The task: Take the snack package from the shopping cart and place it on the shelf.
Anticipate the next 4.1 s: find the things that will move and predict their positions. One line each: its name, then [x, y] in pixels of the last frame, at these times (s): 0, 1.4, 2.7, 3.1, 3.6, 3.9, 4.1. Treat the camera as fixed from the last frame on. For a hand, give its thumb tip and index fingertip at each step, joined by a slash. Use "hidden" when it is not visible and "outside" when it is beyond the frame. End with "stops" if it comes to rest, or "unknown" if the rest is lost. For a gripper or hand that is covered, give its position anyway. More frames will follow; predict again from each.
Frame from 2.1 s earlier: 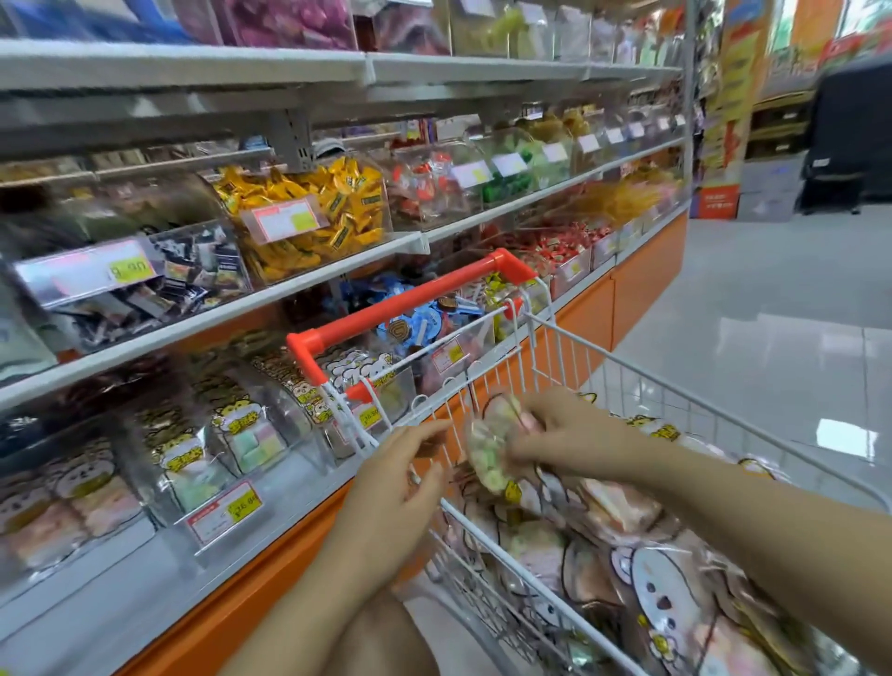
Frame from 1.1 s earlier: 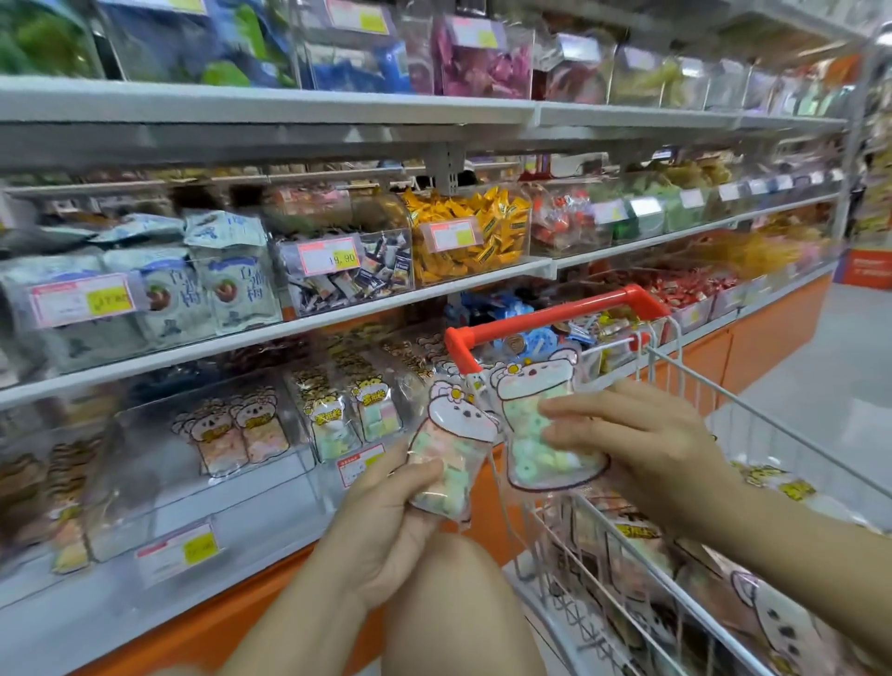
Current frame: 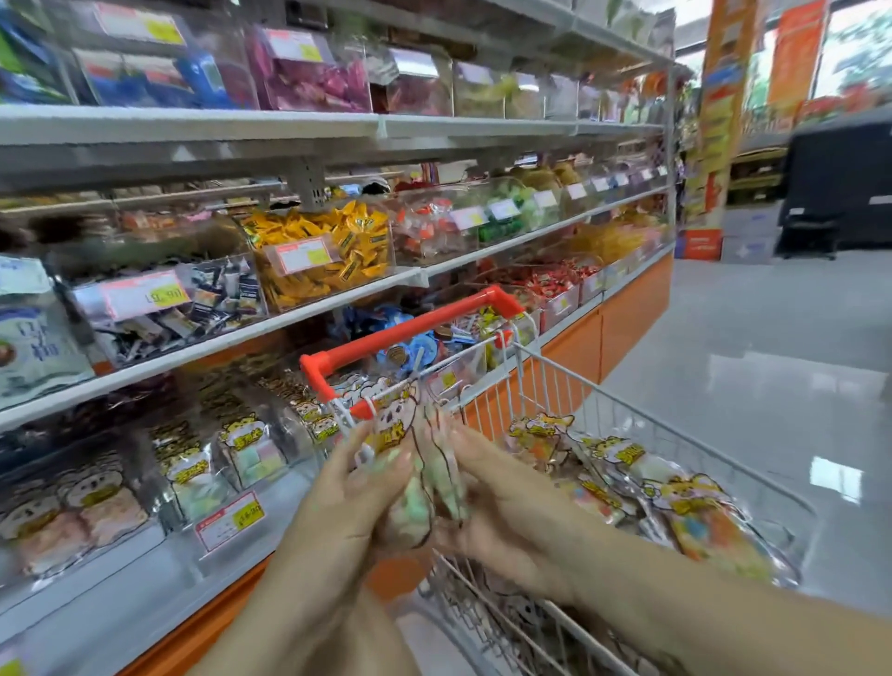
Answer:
koala candy packets (pastel bunch): [411, 471] [423, 493] outside outside outside outside outside
koala candy packet (pink): hidden [609, 603] [100, 573] outside outside [2, 543] [8, 548]
left hand: [419, 460]/[387, 414] [414, 485]/[425, 442] [15, 603]/[8, 586] outside outside outside [5, 580]/outside
right hand: [431, 445]/[415, 425] [584, 575]/[570, 562] [88, 491]/[82, 492] outside outside [9, 552]/outside [0, 562]/outside

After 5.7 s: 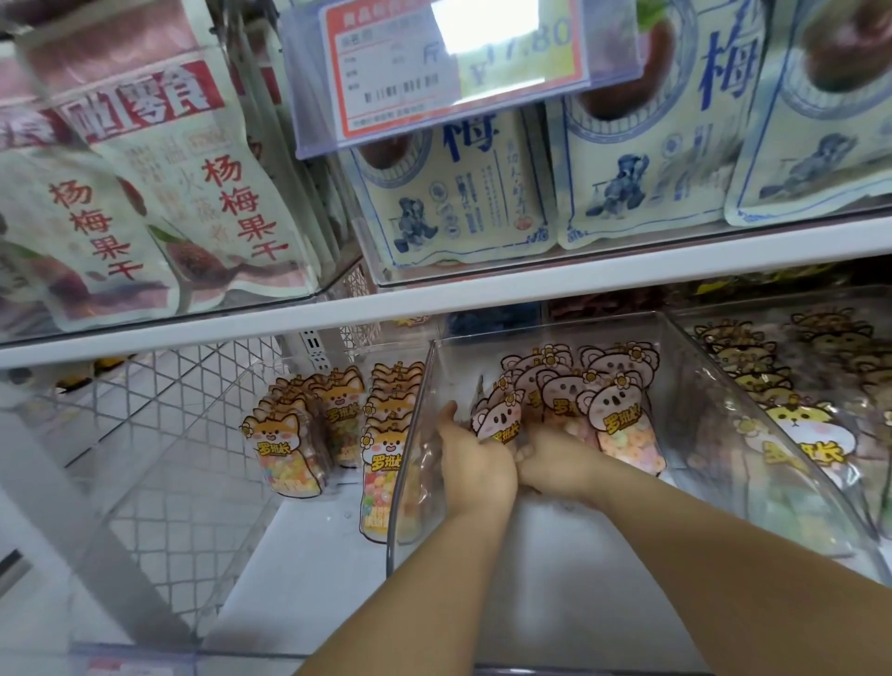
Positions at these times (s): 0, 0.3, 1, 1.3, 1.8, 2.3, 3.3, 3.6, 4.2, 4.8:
koala candy packets (pastel bunch): [498, 422] [498, 414] [489, 414] [493, 448] [490, 432] [486, 432] [496, 420] [493, 418] stops
left hand: [497, 456]/[452, 403] [486, 435]/[446, 407] [518, 432]/[441, 420] [500, 402]/[487, 357] [490, 448]/[502, 355] [474, 403]/[530, 347] [478, 481]/[502, 457] [475, 499]/[522, 453] [482, 505]/[513, 445] [486, 501]/[513, 445]
right hand: [503, 463]/[513, 462] [502, 435]/[513, 438] [526, 429]/[520, 414] [497, 438]/[507, 434] [495, 458]/[504, 440] [485, 456]/[506, 427] [573, 447]/[561, 445] [573, 444]/[551, 413] [564, 435]/[560, 363] [573, 439]/[558, 369]

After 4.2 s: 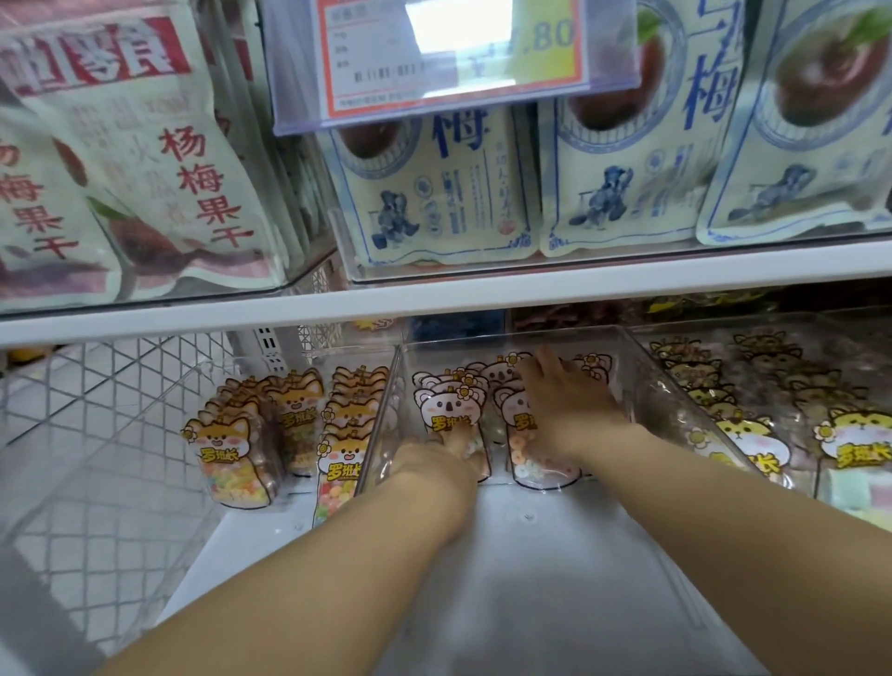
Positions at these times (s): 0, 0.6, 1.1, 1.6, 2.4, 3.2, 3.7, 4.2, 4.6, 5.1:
koala candy packet (peach): [606, 429] [606, 429] [606, 429] [606, 429] [606, 429] [594, 434] [589, 435] stops
left hand: [441, 516]/[475, 454] [446, 512]/[474, 454] [440, 493]/[486, 437] [470, 489]/[511, 451] [496, 505]/[546, 462] unknown
right hand: [525, 445]/[523, 374] [533, 449]/[521, 379] [533, 454]/[526, 380] [522, 421]/[517, 358] [583, 377]/[560, 356] unknown

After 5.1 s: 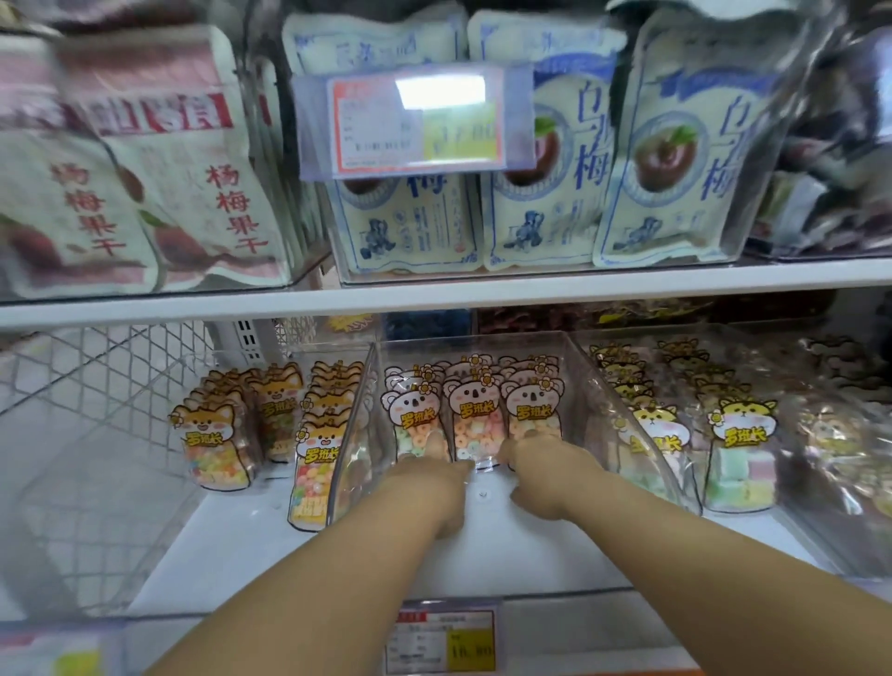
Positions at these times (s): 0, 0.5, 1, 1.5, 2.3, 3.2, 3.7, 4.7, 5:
left hand: [442, 513]/[470, 461] [755, 610]/[763, 527] unknown
right hand: [525, 487]/[503, 462] outside/[806, 614] unknown

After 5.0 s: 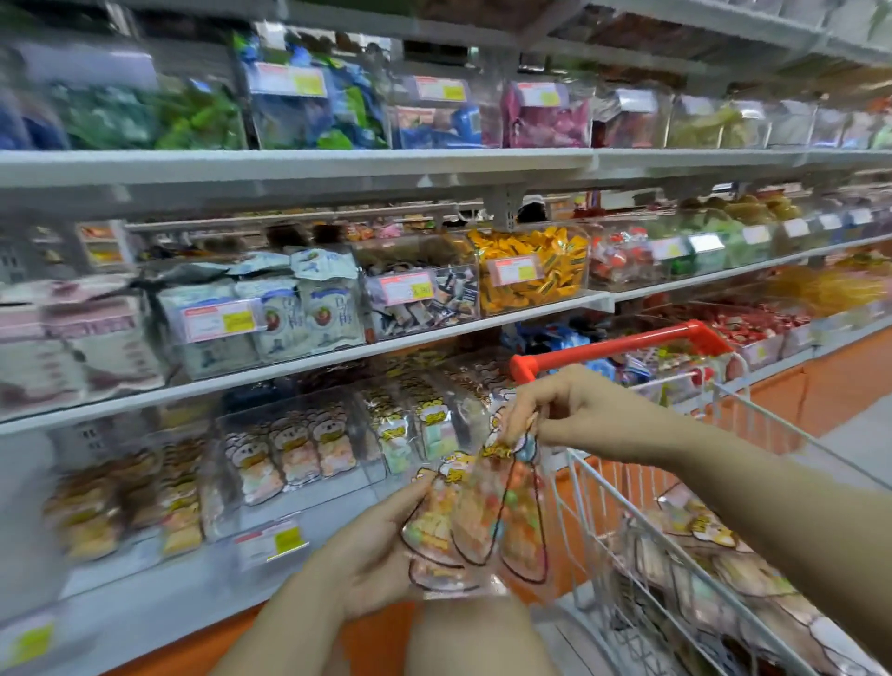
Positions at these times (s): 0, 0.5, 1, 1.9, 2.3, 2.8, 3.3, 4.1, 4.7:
orange dog candy packet: [443, 569] outside [132, 592] hidden hidden hidden hidden hidden hidden
orange dog candy packet: [439, 516] [258, 631] [138, 557] hidden hidden hidden hidden hidden hidden
orange dog candy packets (bunch): [505, 502] [271, 587] [137, 519] [123, 531] [139, 526] [132, 521] [133, 529] [133, 530] [120, 522]
left hand: [438, 487]/[475, 515] [250, 591]/[295, 582] [144, 532]/[150, 528] [114, 551]/[121, 530] [123, 534]/[135, 518] [122, 551]/[108, 531] [120, 558]/[94, 527] [114, 557]/[96, 527] [120, 542]/[74, 524]
right hand: [528, 433]/[503, 447] [318, 516]/[278, 532] [136, 536]/[173, 506] [145, 541]/[144, 530] [141, 533]/[163, 516] [146, 523]/[168, 494] [141, 538]/[165, 508] [135, 538]/[158, 519] [133, 517]/[167, 470]

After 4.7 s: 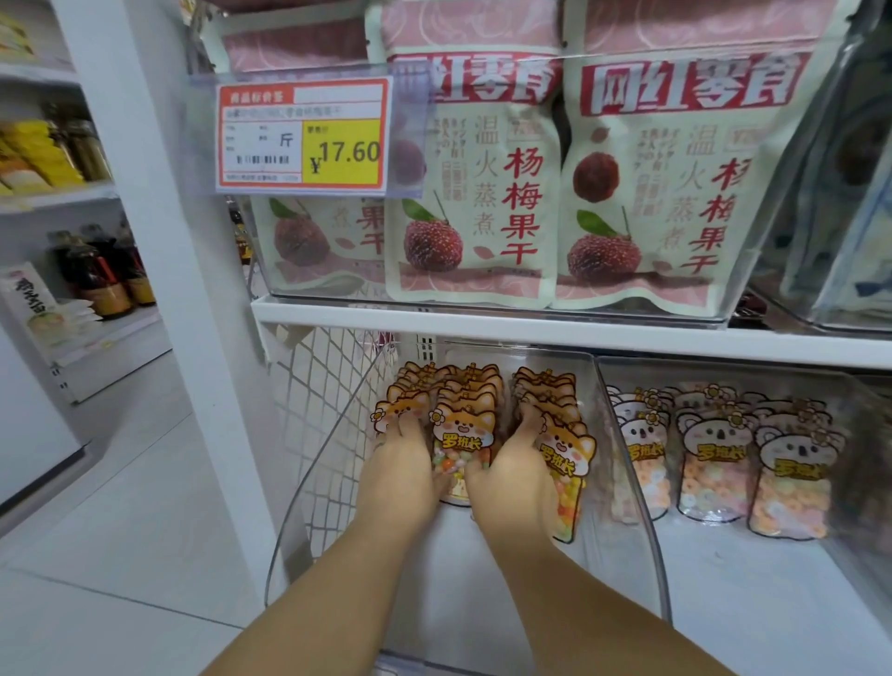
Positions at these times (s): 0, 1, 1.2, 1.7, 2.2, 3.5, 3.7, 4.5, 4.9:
orange dog candy packets (bunch): [461, 450] [467, 459] [476, 463] [468, 468] [474, 472] [479, 470] [476, 470] hidden hidden
left hand: [455, 473]/[414, 424] [459, 491]/[457, 406] [460, 497]/[480, 414] [457, 499]/[476, 417] [488, 509]/[483, 414] [495, 504]/[502, 415] [469, 505]/[491, 412] unknown
right hand: [480, 455]/[528, 407] [501, 508]/[503, 442] [506, 537]/[532, 434] [516, 506]/[560, 437] [507, 512]/[517, 470] [512, 482]/[556, 421] [508, 510]/[541, 432] unknown

